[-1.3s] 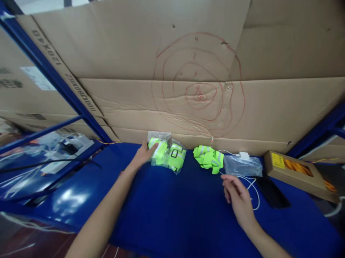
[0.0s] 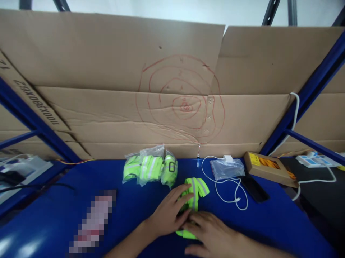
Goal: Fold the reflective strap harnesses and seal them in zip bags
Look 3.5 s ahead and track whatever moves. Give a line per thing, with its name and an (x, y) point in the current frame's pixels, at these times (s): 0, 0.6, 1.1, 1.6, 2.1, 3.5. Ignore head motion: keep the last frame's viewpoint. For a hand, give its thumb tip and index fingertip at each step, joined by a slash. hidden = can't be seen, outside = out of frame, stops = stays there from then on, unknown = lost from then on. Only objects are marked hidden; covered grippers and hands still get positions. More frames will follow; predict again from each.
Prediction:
neon reflective strap harness: (192, 204) (196, 224) (195, 222) (192, 214) (196, 215) (196, 229)
left hand: (185, 212)/(194, 199) (192, 186)/(192, 185) (195, 205)/(196, 193) (187, 189)/(188, 202) (192, 209)/(189, 183) (194, 210)/(195, 202)
right hand: (188, 253)/(179, 231) (199, 195)/(197, 183) (212, 178)/(203, 183) (198, 210)/(195, 187) (203, 189)/(202, 203) (194, 220)/(195, 195)

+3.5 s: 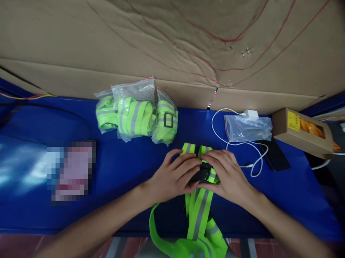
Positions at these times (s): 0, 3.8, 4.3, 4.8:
neon reflective strap harness: (198, 193) (188, 168) (191, 174) (189, 173)
right hand: (197, 186)/(201, 159) (193, 183)/(189, 169) (199, 179)/(195, 169) (191, 165)/(184, 158)

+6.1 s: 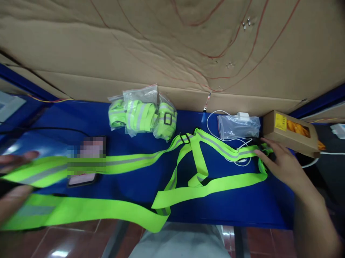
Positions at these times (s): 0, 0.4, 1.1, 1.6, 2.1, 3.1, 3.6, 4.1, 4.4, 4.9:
neon reflective strap harness: (186, 171) (182, 171) (188, 173) (195, 177) (194, 173) (192, 178) (201, 183) (200, 193) (199, 186) (201, 187)
right hand: (256, 149)/(261, 138) (252, 156)/(256, 144) unknown

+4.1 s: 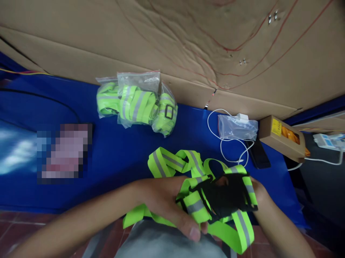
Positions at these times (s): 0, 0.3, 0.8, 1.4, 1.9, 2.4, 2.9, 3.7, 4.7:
neon reflective strap harness: (205, 195) (203, 188) (205, 188) (197, 183) (185, 185) (191, 177) (187, 171) (186, 172) (185, 167)
left hand: outside/(206, 235) (203, 216)/(212, 209) (210, 197)/(212, 201) (209, 180)/(213, 156) (204, 176)/(211, 163) (201, 170)/(205, 156) (194, 160)/(203, 156) (194, 155)/(199, 152) (179, 170)/(206, 158)

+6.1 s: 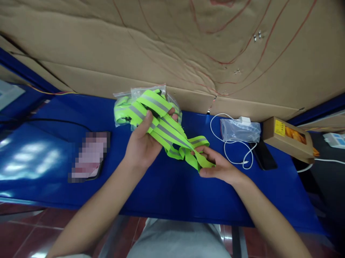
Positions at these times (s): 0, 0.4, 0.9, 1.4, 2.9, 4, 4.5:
neon reflective strap harness: (164, 129) (163, 125) (198, 170) (192, 183) (179, 140) (180, 135) (187, 142)
left hand: (153, 110)/(168, 107) (168, 124)/(175, 114) (205, 174)/(208, 151) (193, 166)/(208, 146) unknown
right hand: (195, 177)/(192, 157) (205, 158)/(202, 151) (206, 170)/(204, 157) (213, 170)/(201, 169) (199, 162)/(200, 169) (207, 164)/(196, 165) (213, 163)/(215, 148)

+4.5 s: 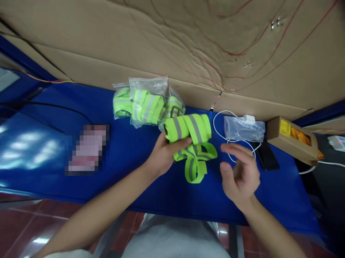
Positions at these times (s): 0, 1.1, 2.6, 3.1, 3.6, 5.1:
neon reflective strap harness: (190, 138) (212, 172) (207, 159) (198, 142) (202, 148) (202, 147)
empty clear zip bag: (244, 130) (244, 130) (244, 130) (244, 130) (244, 130) (224, 125)
left hand: (195, 139)/(189, 127) (221, 179)/(223, 170) (215, 176)/(214, 163) (198, 143)/(199, 135) (206, 155)/(200, 134) (204, 153)/(203, 137)
right hand: (217, 162)/(221, 146) (217, 161)/(222, 146) (202, 161)/(203, 146) (193, 167)/(187, 151) (206, 155)/(210, 130) (225, 137)/(223, 137)

